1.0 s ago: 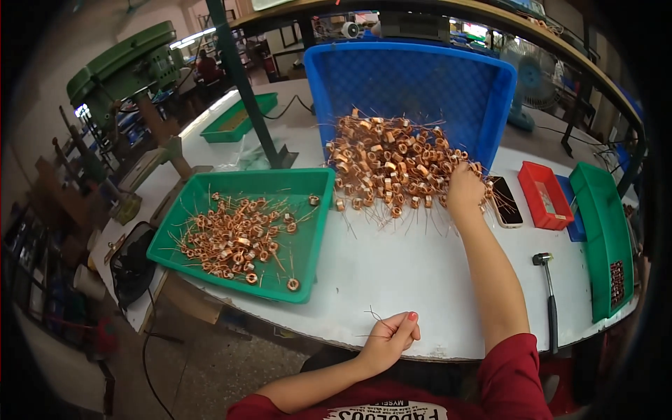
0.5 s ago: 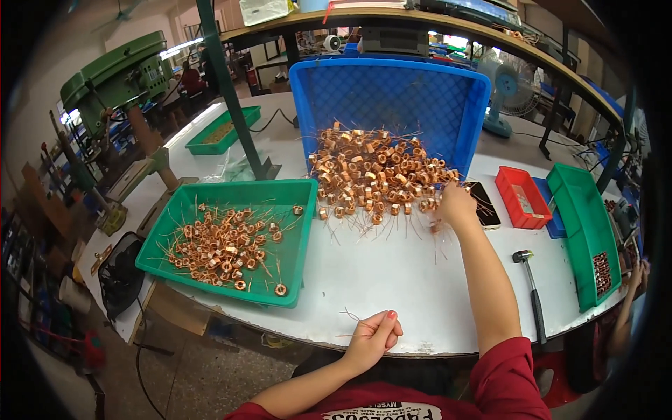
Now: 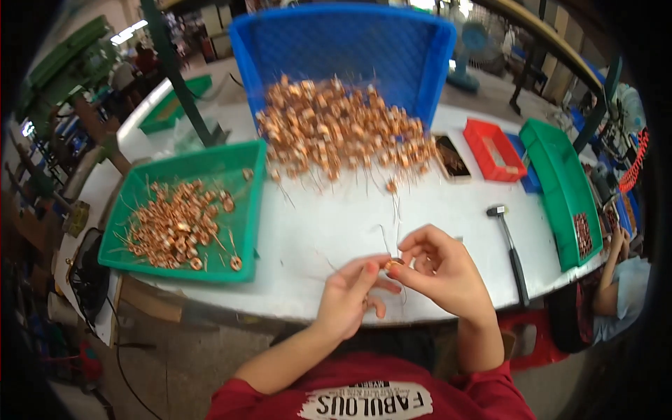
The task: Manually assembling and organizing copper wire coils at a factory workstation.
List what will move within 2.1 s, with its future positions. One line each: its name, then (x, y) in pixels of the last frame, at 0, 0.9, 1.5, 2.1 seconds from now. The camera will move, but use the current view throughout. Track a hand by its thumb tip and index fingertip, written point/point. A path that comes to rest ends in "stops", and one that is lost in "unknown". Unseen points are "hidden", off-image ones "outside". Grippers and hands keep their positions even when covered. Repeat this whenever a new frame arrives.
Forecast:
copper wire coil with white band: (395, 265) (378, 311) (388, 309) (391, 313)
left hand: (371, 264)/(385, 256) (364, 310)/(376, 296) (383, 312)/(389, 298) (386, 319)/(385, 304)
right hand: (400, 266)/(407, 252) (383, 328)/(390, 248) (390, 340)/(404, 253) (401, 342)/(397, 245)

